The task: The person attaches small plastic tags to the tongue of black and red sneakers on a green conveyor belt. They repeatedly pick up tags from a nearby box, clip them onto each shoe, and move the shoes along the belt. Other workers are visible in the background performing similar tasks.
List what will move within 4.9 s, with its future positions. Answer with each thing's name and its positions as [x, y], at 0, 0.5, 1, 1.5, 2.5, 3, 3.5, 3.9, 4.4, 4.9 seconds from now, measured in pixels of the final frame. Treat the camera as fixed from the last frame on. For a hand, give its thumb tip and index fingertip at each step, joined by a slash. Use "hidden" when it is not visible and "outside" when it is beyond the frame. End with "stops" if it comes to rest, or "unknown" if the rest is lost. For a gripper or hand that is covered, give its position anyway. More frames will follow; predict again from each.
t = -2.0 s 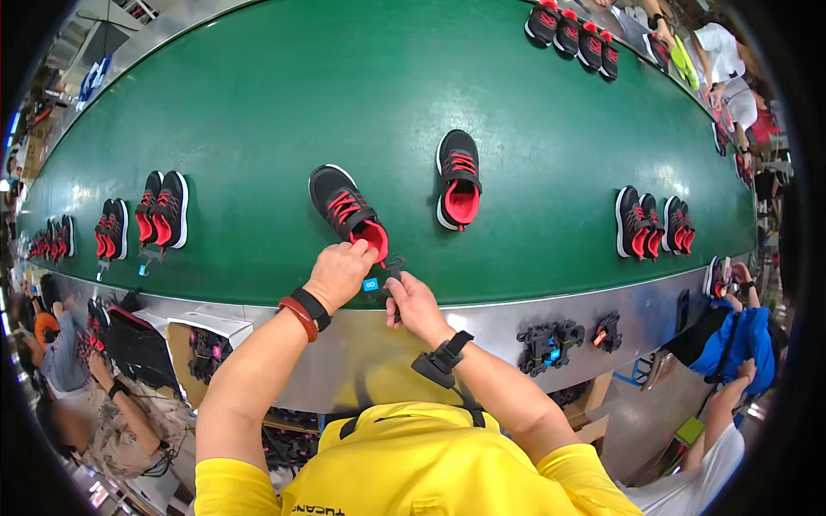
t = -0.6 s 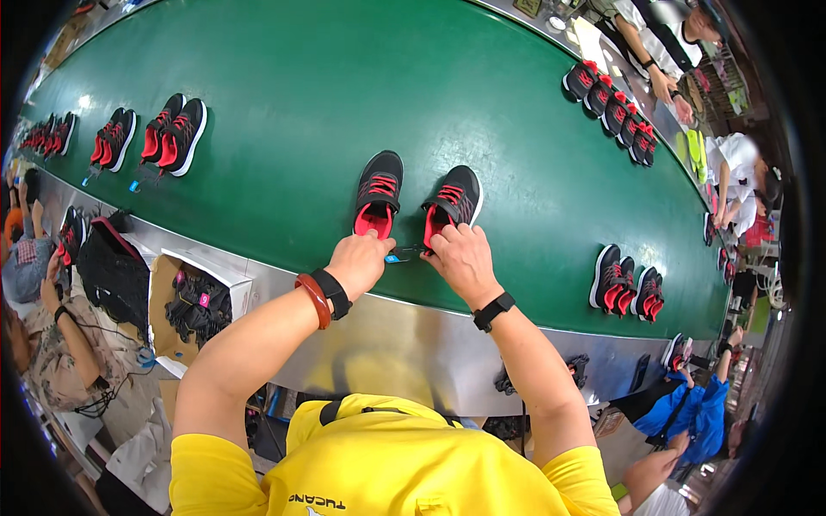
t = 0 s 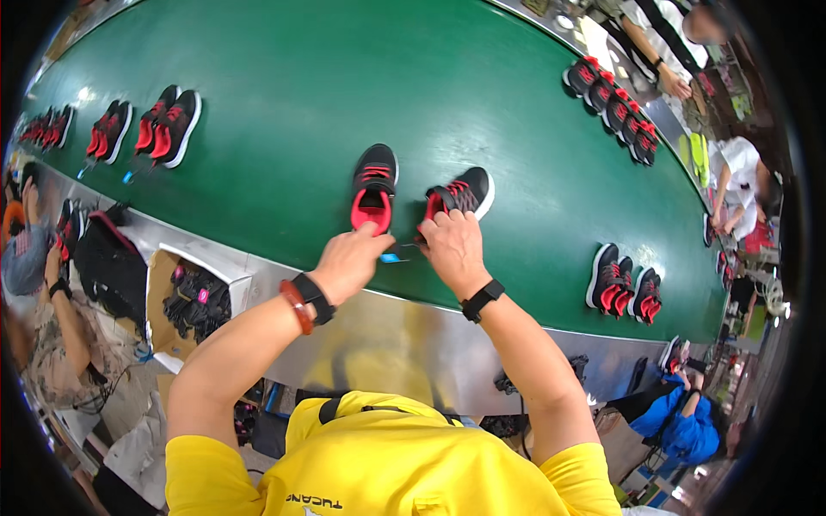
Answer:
black and red sneaker: [374, 190] [341, 192] [359, 220] [336, 197] [308, 183] stops
black and red sneaker: [457, 203] [420, 186] [436, 211] [360, 187] stops
black and red sneaker: [603, 276] [603, 276] [603, 276] [603, 276] [590, 271] [540, 239] [522, 236] [521, 232] [495, 226] [483, 224]
black and red sneaker: [622, 286] [622, 286] [622, 286] [622, 286] [611, 278] [566, 250] [524, 234] stops
plastic hanger tag with blue label: [399, 252] [347, 246] [380, 276] [342, 263] stops
left hand: [369, 249]/[386, 239] [339, 246]/[353, 240] [359, 279]/[375, 267] [331, 277]/[357, 241] outside/[652, 507] outside outside [472, 276]/[495, 262] [464, 272]/[474, 269] [460, 272]/[474, 255]
right hand: [422, 241]/[424, 237] [394, 226]/[398, 229] [413, 257]/[416, 251] [503, 247]/[509, 227] [584, 284]/[602, 285] [532, 254]/[548, 249] [551, 298]/[553, 292] [578, 361]/[580, 357] [574, 363]/[577, 359] [559, 375]/[576, 352]

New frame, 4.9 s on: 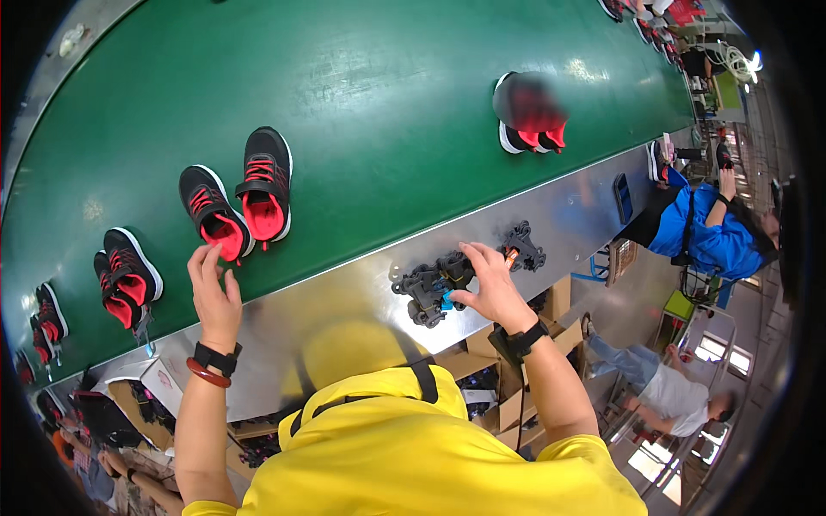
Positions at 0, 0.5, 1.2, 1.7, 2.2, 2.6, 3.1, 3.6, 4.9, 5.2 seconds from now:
black and red sneaker: [214, 213] [195, 213] stops
bundle of black plastic hanger tags: [454, 271] [483, 269] [395, 296] [329, 372] [259, 437] [256, 457] [257, 482] [340, 484] [364, 500] [390, 487]
left hand: [227, 273]/[220, 250] [357, 318]/[359, 309] [390, 307]/[364, 278] [366, 382]/[309, 329] [270, 409]/[283, 378] [272, 429]/[287, 400] [268, 455]/[278, 444] [365, 459]/[349, 441] [353, 475]/[347, 474] [361, 456]/[369, 453]
right hand: [458, 289]/[463, 249] [481, 255]/[484, 249] [414, 303]/[405, 291] [365, 356]/[350, 332] [312, 408]/[296, 407] [296, 435]/[293, 430] [328, 455]/[326, 450] [377, 460]/[385, 459] [423, 461]/[424, 461] [439, 415]/[446, 412]

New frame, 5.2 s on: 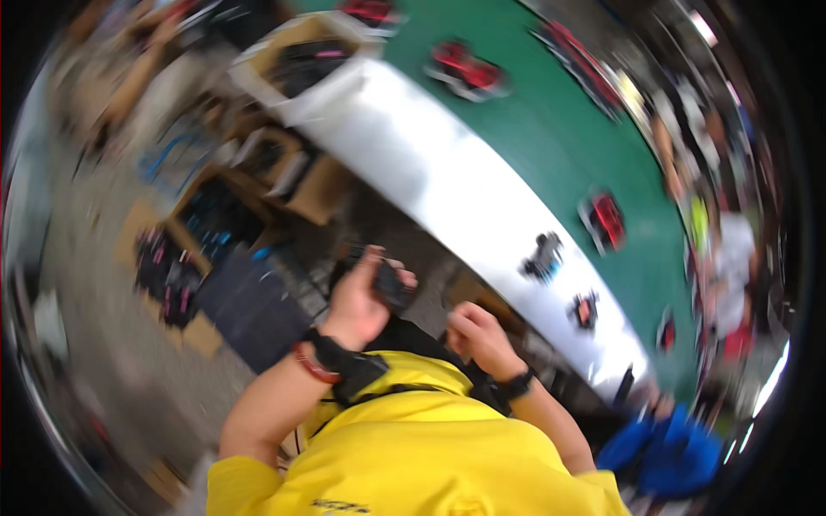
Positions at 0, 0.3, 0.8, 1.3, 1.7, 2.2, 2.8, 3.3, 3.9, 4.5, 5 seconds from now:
black and red sneaker: [452, 62] [452, 62] [452, 62] [452, 62] [452, 62] [430, 39] [507, 87] [494, 95] [486, 92] stops
black and red sneaker: [480, 80] [480, 80] [480, 80] [480, 80] [480, 80] [453, 70] [534, 115] [530, 113] [530, 113] [524, 111] [532, 119]
plastic hanger tag with blue label: hidden hidden hidden hidden hidden hidden [532, 165] [500, 128] [487, 129] [496, 122] [500, 121]
bundle of black plastic hanger tags: [383, 280] [460, 260] [479, 196] [495, 210] [547, 231] [540, 190] [582, 137] stops
left hand: [374, 251]/[385, 256] [438, 210]/[450, 224] [504, 196]/[496, 195] [483, 200]/[496, 185] [489, 243]/[506, 212] [408, 83]/[429, 66] [497, 133]/[518, 117] [479, 129]/[487, 121] [473, 127]/[482, 119] [468, 120]/[486, 123] [470, 121]/[475, 126]
right hand: [454, 318]/[455, 328] [475, 349]/[468, 355] [517, 344]/[508, 338] [459, 345]/[452, 336] [528, 271]/[538, 261] [502, 257]/[508, 236] [532, 193]/[532, 192] [495, 151]/[495, 149] [486, 153]/[486, 147] [522, 141]/[523, 128] [515, 143]/[517, 141]

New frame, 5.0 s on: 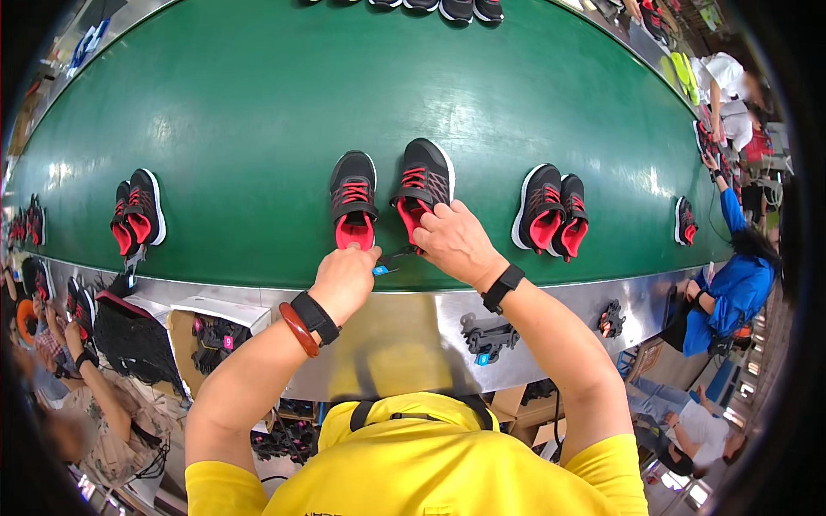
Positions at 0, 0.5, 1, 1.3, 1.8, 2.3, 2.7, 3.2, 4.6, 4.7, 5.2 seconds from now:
black and red sneaker: [354, 201] [351, 201] [348, 198] [363, 176] [370, 183] stops
black and red sneaker: [423, 188] [433, 182] [435, 179] [411, 163] stops
black and red sneaker: [538, 208] [538, 208] [538, 208] [538, 208] [538, 208] [510, 196] [486, 197] [482, 195] [489, 204] [487, 204] [508, 198]
black and red sneaker: [570, 217] [570, 217] [570, 217] [570, 217] [570, 217] [570, 217] [570, 217] [570, 217] [550, 203] [553, 204] [542, 205]
left hand: [363, 266]/[372, 255] [360, 269]/[374, 252] [359, 264]/[373, 251] [364, 246]/[385, 225] [461, 253]/[485, 236] [492, 236]/[507, 230] [497, 252]/[502, 247] [492, 249]/[501, 241] [493, 265]/[502, 252] [490, 266]/[500, 252] [512, 268]/[527, 251]
right hand: [423, 248]/[424, 243] [427, 241]/[428, 240] [412, 231]/[415, 226] [429, 228]/[415, 201] [518, 335]/[515, 323] [518, 337]/[520, 330] [528, 286]/[522, 263] [525, 282]/[521, 259] [544, 249]/[546, 250] [544, 247]/[545, 249] [540, 249]/[540, 235]

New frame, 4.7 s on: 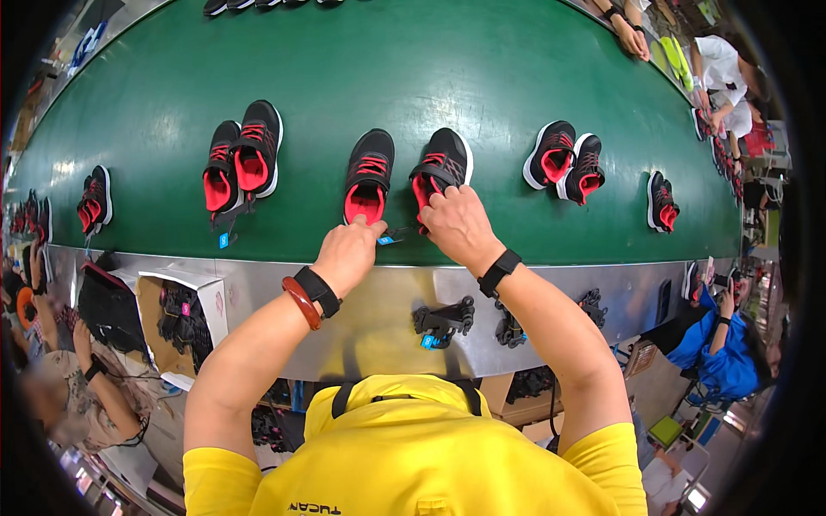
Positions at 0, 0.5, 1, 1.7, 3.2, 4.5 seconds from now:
black and red sneaker: [368, 178] [380, 169] [378, 171] [376, 170] [427, 183] [427, 183]
black and red sneaker: [550, 155] [550, 155] [550, 155] [548, 154] [484, 170] [483, 179]
black and red sneaker: [583, 169] [583, 169] [583, 169] [580, 173] [537, 196] [535, 189]
plastic hanger tag with blue label: [396, 236] [407, 239] [432, 252] stops
left hand: [364, 241]/[380, 227] [378, 242]/[394, 223] [363, 247]/[379, 225] [352, 252]/[375, 219] [466, 222]/[475, 214] [456, 240]/[477, 224]
right hand: [432, 220]/[434, 223] [429, 223]/[425, 207] [464, 206]/[464, 181] [540, 194]/[538, 168] [504, 263]/[500, 243] [519, 239]/[530, 228]

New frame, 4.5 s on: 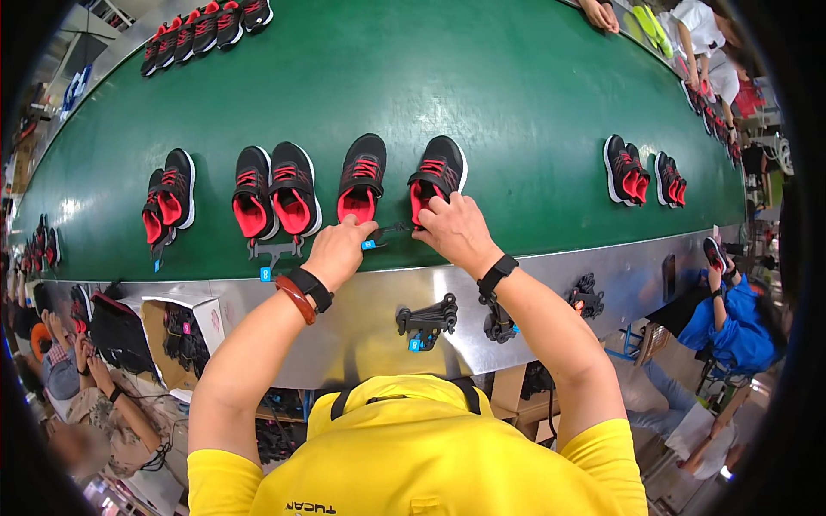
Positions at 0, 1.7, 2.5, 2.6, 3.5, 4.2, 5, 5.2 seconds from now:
black and red sneaker: [361, 179] [329, 178] stops
black and red sneaker: [436, 178] [367, 176] stops
black and red sneaker: [619, 169] [606, 167] [467, 165] [467, 165] [447, 172] [446, 175] [438, 178] [438, 179]
black and red sneaker: [636, 174] [633, 179] [512, 168] [512, 168] [512, 168] [512, 168] [500, 175] [496, 173]
plastic hanger tag with blue label: [382, 237] hidden [334, 243] stops
left hand: [349, 244]/[372, 225] [313, 242]/[337, 216] [370, 250]/[388, 229] [391, 252]/[407, 233] [442, 219]/[446, 213] [433, 233]/[459, 215] [426, 232]/[441, 221] [429, 233]/[443, 222]
right hand: [419, 235]/[429, 222] [589, 198]/[600, 192] [453, 305]/[452, 282] [450, 326]/[447, 304] [475, 255]/[474, 231] [474, 228]/[463, 222] [485, 220]/[488, 216] [481, 216]/[481, 217]

